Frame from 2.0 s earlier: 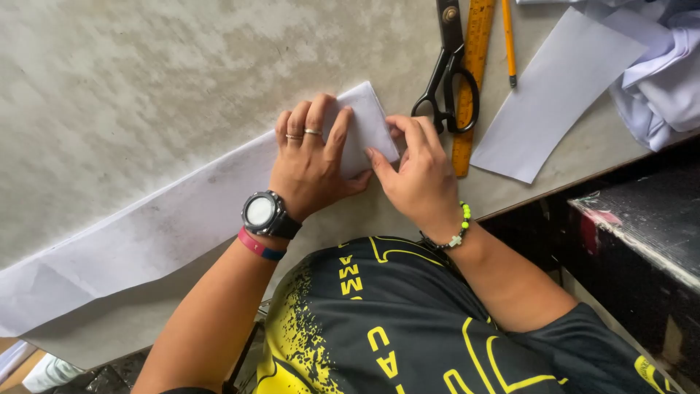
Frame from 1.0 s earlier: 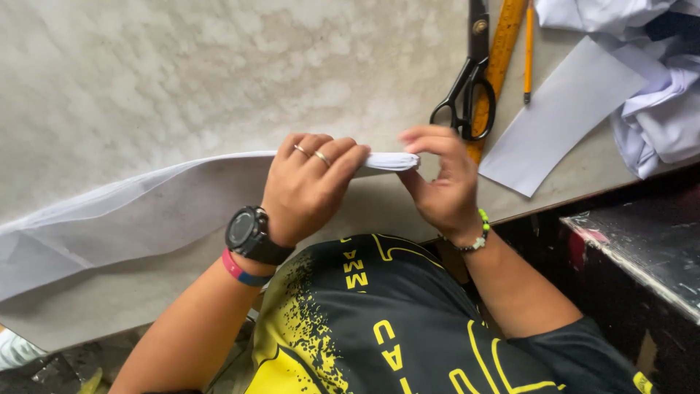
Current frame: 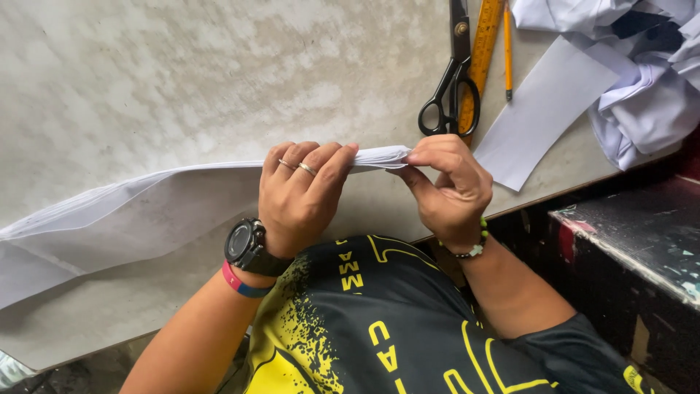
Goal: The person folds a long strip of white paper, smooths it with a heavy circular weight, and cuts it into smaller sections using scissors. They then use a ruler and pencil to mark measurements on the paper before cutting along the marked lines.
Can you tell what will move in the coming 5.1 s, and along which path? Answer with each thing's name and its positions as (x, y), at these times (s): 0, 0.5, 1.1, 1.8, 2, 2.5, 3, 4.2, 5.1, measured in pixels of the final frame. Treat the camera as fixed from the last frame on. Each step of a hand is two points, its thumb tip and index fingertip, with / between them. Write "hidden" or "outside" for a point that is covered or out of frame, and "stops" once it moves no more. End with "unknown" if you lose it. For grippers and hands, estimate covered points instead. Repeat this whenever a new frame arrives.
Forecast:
long folded white paper strip: (164, 213) (165, 214) (164, 215) (167, 218) (167, 220) (164, 225) (168, 223) (168, 232) (168, 231)
left hand: (352, 152)/(352, 151) (347, 157)/(350, 148) (342, 157)/(348, 146) (346, 158)/(351, 152) (344, 158)/(351, 152) (374, 183)/(359, 166) (373, 159)/(369, 169) (386, 177)/(378, 169) (378, 177)/(374, 171)
right hand: (390, 162)/(410, 159) (393, 167)/(409, 157) (395, 166)/(406, 168) (395, 158)/(409, 152) (396, 161)/(408, 159) (400, 158)/(407, 165) (401, 169)/(404, 174) (393, 164)/(411, 159) (391, 173)/(404, 161)

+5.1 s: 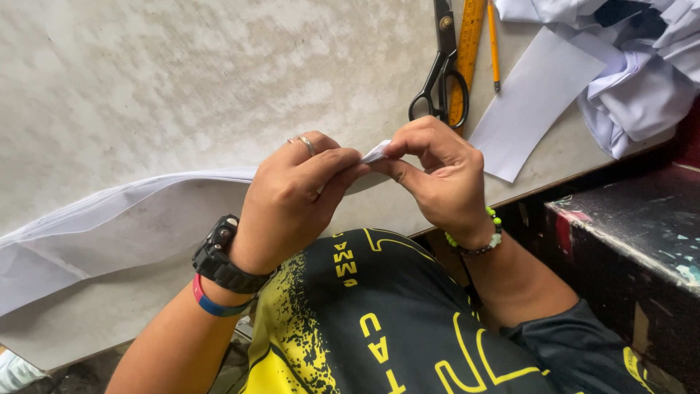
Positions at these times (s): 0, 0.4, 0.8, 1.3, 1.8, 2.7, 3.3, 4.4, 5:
long folded white paper strip: (159, 219) (158, 220) (158, 220) (156, 222) (154, 220) (154, 222) (149, 221) (151, 218) (199, 222)
left hand: (361, 166)/(357, 160) (362, 169)/(359, 160) (358, 157)/(359, 159) (364, 160)/(363, 163) (357, 156)/(356, 162) (358, 155)/(355, 154) (360, 146)/(343, 151) (362, 155)/(347, 162) (249, 188)/(211, 173)
right hand: (377, 164)/(388, 151) (378, 156)/(386, 154) (377, 158)/(386, 155) (371, 159)/(390, 153) (371, 157)/(381, 152) (367, 158)/(384, 145) (373, 156)/(387, 154) (384, 163)/(386, 157) (420, 125)/(419, 115)

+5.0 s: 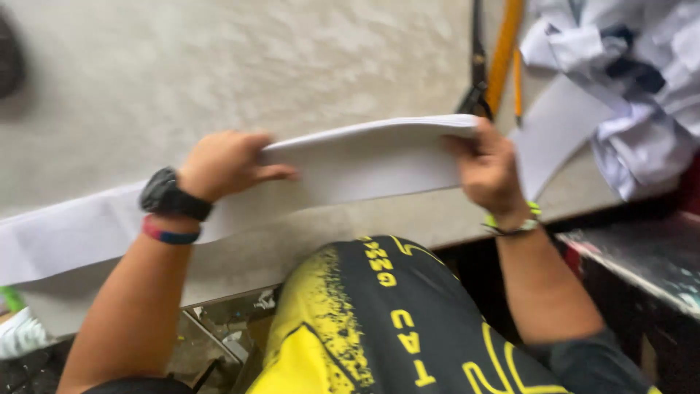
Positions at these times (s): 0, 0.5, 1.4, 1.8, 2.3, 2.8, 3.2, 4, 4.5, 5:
long folded white paper strip: (246, 197) (262, 227) (161, 218) (205, 207) (193, 215) (201, 217) (190, 223) (187, 226) (175, 221) (183, 209)
left hand: (293, 176)/(260, 159) (180, 287)/(180, 258) (73, 232)/(24, 196) (192, 252)/(152, 193) (148, 253)/(109, 215) (69, 252)/(38, 248) outside outside (224, 247)/(205, 204) (160, 254)/(124, 206)
right hand: (451, 138)/(451, 129) (543, 89)/(548, 75) (399, 149)/(404, 140) (404, 142)/(408, 132) (423, 141)/(428, 128) (436, 137)/(442, 131) (427, 136)/(438, 139) (396, 152)/(406, 153) (390, 144)/(400, 146) (389, 141)/(406, 149)

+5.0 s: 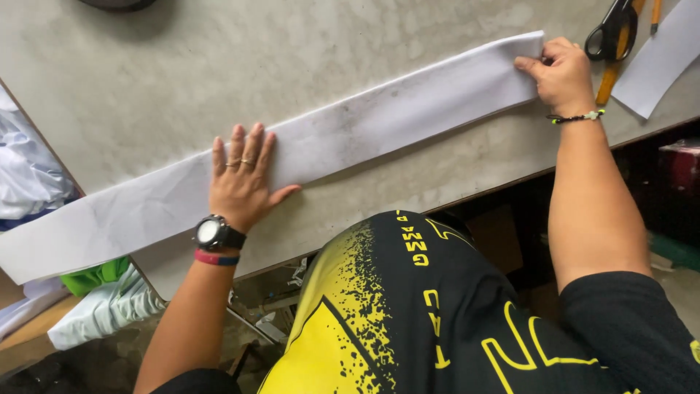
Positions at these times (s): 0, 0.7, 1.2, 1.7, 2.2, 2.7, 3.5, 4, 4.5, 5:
long folded white paper strip: (290, 153) (275, 167) stops
black round weight with long ribs: (115, 3) (115, 3) outside outside (245, 174) (134, 205) (148, 205) stops
dark round weight with short studs: hidden hidden hidden hidden hidden hidden outside outside (252, 156) (274, 151)
left hand: (304, 188)/(273, 133) (296, 188)/(272, 134) outside outside/(97, 18) (277, 155)/(263, 171) (144, 185)/(140, 214) outside outside/(114, 4) (259, 141)/(239, 160) (283, 139)/(265, 150)
right hand: (517, 60)/(535, 68) (322, 151)/(322, 98) (336, 152)/(335, 96) (331, 151)/(333, 93) (337, 143)/(336, 88) (337, 142)/(338, 88) (355, 119)/(347, 108) (334, 141)/(335, 88) (340, 131)/(330, 88) (344, 119)/(336, 81)

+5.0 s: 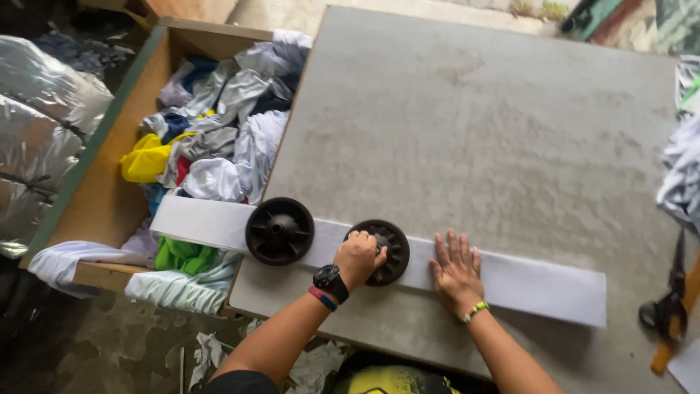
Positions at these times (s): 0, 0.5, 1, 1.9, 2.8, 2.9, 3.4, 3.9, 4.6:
dark round weight with short studs: (378, 252) (415, 256) (403, 257) stops
black tailor scissors: (673, 293) (673, 293) (673, 293) (673, 293) (673, 293) (673, 293) (668, 320) outside (591, 364)
left hand: (387, 249)/(370, 249) (412, 256)/(407, 238) (549, 308)/(548, 269) (599, 329)/(603, 305) (582, 321)/(585, 286) (572, 307)/(582, 285) (569, 296)/(583, 279) (564, 292)/(584, 278) (572, 292)/(583, 277)
right hand: (431, 263)/(437, 237) (506, 272)/(521, 248) (608, 299)/(637, 280) (633, 374)/(641, 324) (603, 329)/(599, 317) (635, 320)/(630, 317) (662, 332)/(668, 343) outside outside

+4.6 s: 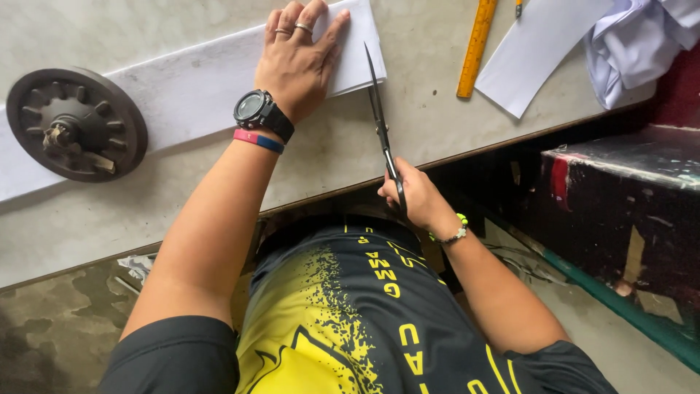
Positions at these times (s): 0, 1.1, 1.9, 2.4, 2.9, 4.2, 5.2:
black tailor scissors: (383, 134) (380, 119) (379, 120) (378, 107) (375, 106) (373, 87) (373, 88)
right hand: (386, 186)/(389, 187) (385, 174)/(388, 178) (385, 176)/(392, 180) (383, 167)/(388, 170) (382, 164)/(389, 167) (379, 147)/(390, 149) (377, 141)/(389, 145)

